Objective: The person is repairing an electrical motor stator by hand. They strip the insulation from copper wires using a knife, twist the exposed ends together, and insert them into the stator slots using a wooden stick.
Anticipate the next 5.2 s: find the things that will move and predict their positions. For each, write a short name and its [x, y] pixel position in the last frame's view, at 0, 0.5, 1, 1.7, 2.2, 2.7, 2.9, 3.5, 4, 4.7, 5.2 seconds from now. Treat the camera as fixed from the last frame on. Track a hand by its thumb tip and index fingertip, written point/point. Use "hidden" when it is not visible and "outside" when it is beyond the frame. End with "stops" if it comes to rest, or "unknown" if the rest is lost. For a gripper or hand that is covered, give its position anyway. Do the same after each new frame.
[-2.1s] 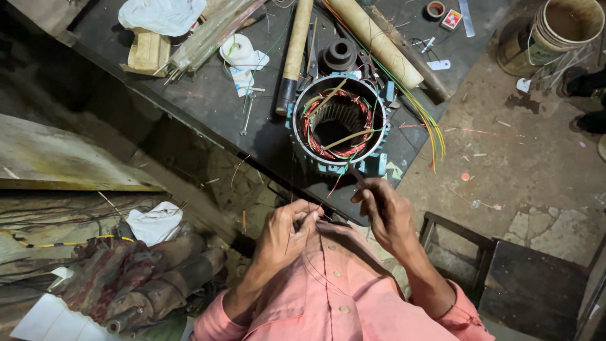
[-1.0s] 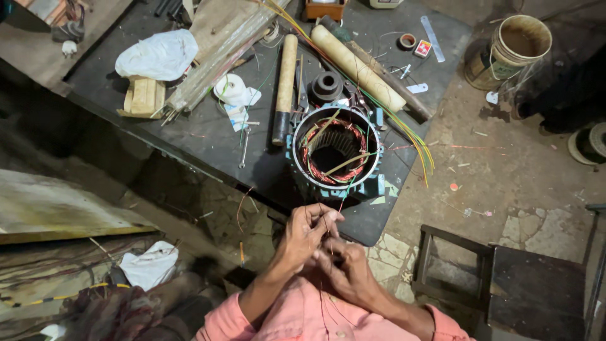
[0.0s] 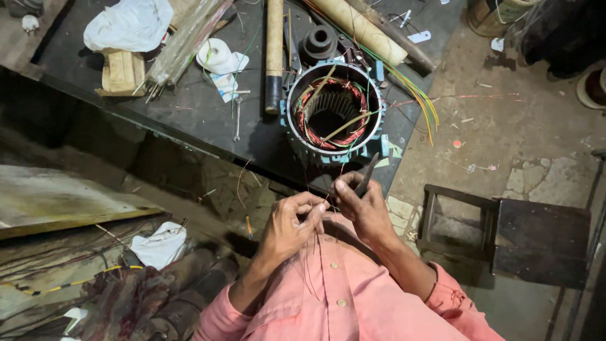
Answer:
small dark knife: [365, 178] [366, 179] [367, 177] [360, 178] [364, 182] [428, 260] [418, 262] [394, 197] [352, 160] [345, 156] [346, 154]
copper lead wire with green sleeve: [331, 189] [341, 173] [343, 171] [336, 172] [331, 173] [327, 180] [327, 180] [327, 180] [334, 163] [335, 155] [321, 182]
thin copper lead wire: [306, 180] [306, 180] [306, 180] [306, 180] [306, 180] [306, 180] [306, 180] [306, 180] hidden hidden [294, 190]
left hand: [324, 206]/[324, 206] [328, 200]/[325, 204] [327, 197]/[318, 209] [324, 196]/[317, 212] [322, 198]/[315, 207] [295, 284]/[277, 263] [288, 317]/[276, 293] [327, 198]/[316, 179] [329, 169]/[325, 171] [330, 171]/[329, 154] [306, 209]/[304, 205]
right hand: [339, 184]/[338, 189] [340, 183]/[341, 191] [341, 182]/[343, 191] [336, 186]/[338, 193] [340, 190]/[342, 197] [401, 240]/[393, 238] [399, 249]/[389, 237] [381, 198]/[370, 201] [345, 160]/[337, 145] stops

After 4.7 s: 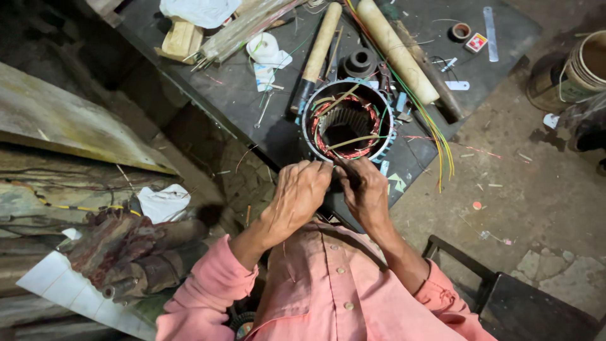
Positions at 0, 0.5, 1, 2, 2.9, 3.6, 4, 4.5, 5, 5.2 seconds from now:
small dark knife: [347, 171] [347, 169] [317, 201] [314, 204] [312, 195] [309, 193] [352, 183] stops
copper lead wire with green sleeve: [334, 165] [313, 185] [312, 196] [315, 191] [313, 194] [313, 192] [316, 195] [323, 191] stops
thin copper lead wire: hidden [285, 182] [289, 189] [293, 188] [289, 189] [288, 187] [290, 187] [295, 181] [306, 175] [304, 173]
left hand: [326, 179]/[330, 162] [292, 206]/[292, 202] [293, 215]/[301, 208] [298, 211]/[305, 206] [298, 213]/[307, 207] [294, 213]/[303, 205] [298, 216]/[308, 211] [317, 200]/[315, 204] [314, 192]/[312, 192] [317, 195]/[317, 195]
right hand: [341, 172]/[343, 159] [342, 174]/[346, 158] [324, 214]/[330, 197] [324, 219]/[330, 203] [335, 212]/[332, 196] [333, 213]/[331, 196] [336, 193]/[337, 191] [326, 190]/[327, 197] stops

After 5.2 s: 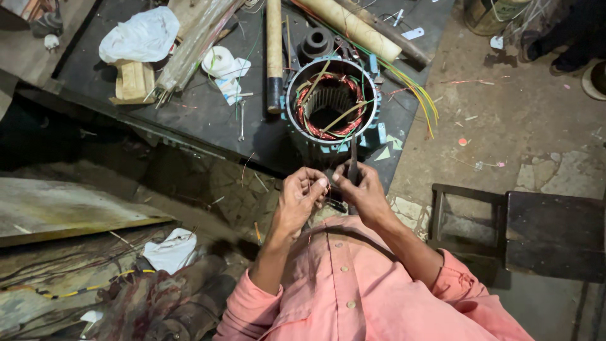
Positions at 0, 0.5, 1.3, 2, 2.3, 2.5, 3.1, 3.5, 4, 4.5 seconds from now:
small dark knife: [353, 161] [347, 159] [344, 163] [343, 164] [349, 159] [351, 154] [345, 156] [349, 156] [343, 148] [367, 159]
copper lead wire with green sleeve: [330, 173] [329, 169] [333, 160] [332, 161] [329, 166] [329, 163] [325, 159] [333, 159] [325, 155] [343, 154]
thin copper lead wire: [311, 163] [313, 180] stops
left hand: [325, 182]/[325, 183] [316, 212]/[318, 204] [324, 275]/[304, 240] [284, 262]/[283, 249] [260, 221]/[258, 214] [281, 219]/[280, 215] [329, 255]/[325, 244] [271, 203]/[274, 193] [337, 244]/[335, 235] [241, 210]/[243, 206]
right hand: [334, 177]/[337, 179] [329, 173]/[325, 171] [323, 176]/[321, 179] [323, 175]/[322, 177] [330, 172]/[328, 172] [331, 167]/[331, 167] [320, 167]/[320, 169] [328, 170]/[328, 169] [318, 164]/[319, 163] [346, 178]/[341, 177]

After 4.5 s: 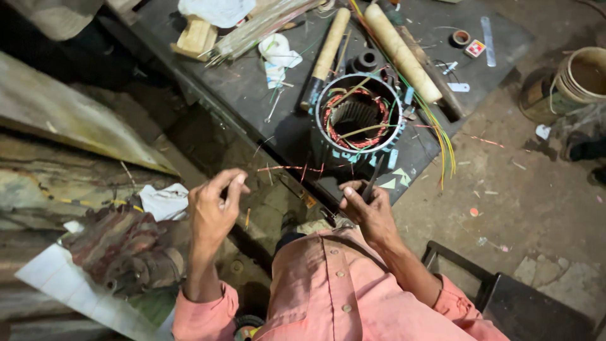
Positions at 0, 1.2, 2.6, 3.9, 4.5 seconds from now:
small dark knife: [372, 180] [362, 174] [360, 181] [372, 259] [405, 244]
copper lead wire with green sleeve: [351, 168] [332, 173] [335, 174] [348, 172] [340, 175]
thin copper lead wire: [321, 170] [312, 165] [312, 164] [315, 158] [314, 168]
left hand: [242, 177]/[244, 174] [314, 185]/[312, 176] [320, 186]/[319, 186] [339, 171]/[340, 177] [325, 187]/[328, 190]
right hand: [346, 190]/[342, 187] [336, 171]/[332, 175] [335, 175]/[332, 178] [368, 252]/[368, 238] [380, 238]/[395, 220]

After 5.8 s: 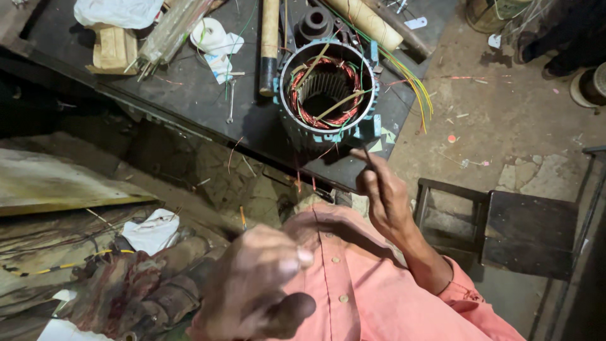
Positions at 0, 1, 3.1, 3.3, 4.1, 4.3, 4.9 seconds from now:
small dark knife: [366, 157] hidden hidden hidden hidden [441, 149] [339, 173]
left hand: [319, 294]/[296, 254] [326, 331]/[278, 333] [350, 287]/[323, 290] [362, 278]/[341, 272] [348, 276]/[346, 266] [353, 212]/[348, 189] [330, 159]/[329, 151]

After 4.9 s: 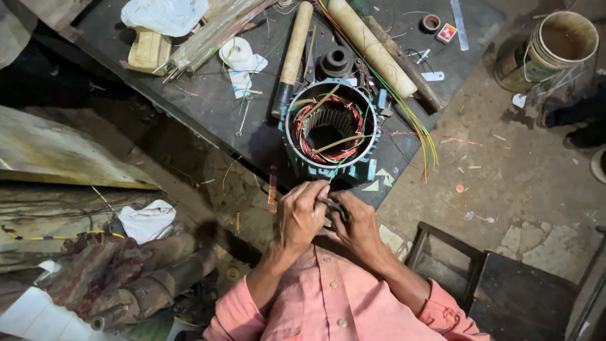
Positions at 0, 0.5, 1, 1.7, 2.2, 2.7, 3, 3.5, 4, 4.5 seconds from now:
small dark knife: [331, 205] [327, 208] [322, 211] [319, 213] [308, 209] [325, 212] [347, 209] [314, 200] [311, 204] [320, 194]
copper lead wire with green sleeve: [329, 182] [328, 186] [328, 186] [325, 190] [323, 195] [317, 203] [318, 198] [322, 190] [317, 191] [316, 191]
thin copper lead wire: [273, 185] [303, 196] [284, 197] [286, 193] [291, 197] [288, 202] [289, 201] [291, 196] [288, 200] [288, 199]
left hand: [323, 190]/[324, 183] [309, 216]/[312, 209] [307, 226]/[312, 212] [306, 224]/[309, 215] [304, 220]/[311, 217] [303, 224]/[312, 226] [302, 223]/[311, 222] [304, 221]/[310, 219] [295, 224]/[306, 221] [295, 223]/[306, 221]
right hand: [334, 209]/[333, 195] [357, 213]/[358, 193] [328, 233]/[324, 195] [333, 237]/[320, 198] [337, 234]/[324, 197] [344, 210]/[344, 203] [356, 204]/[354, 191] [335, 222]/[327, 190] [312, 234]/[321, 196] [321, 232]/[324, 192]

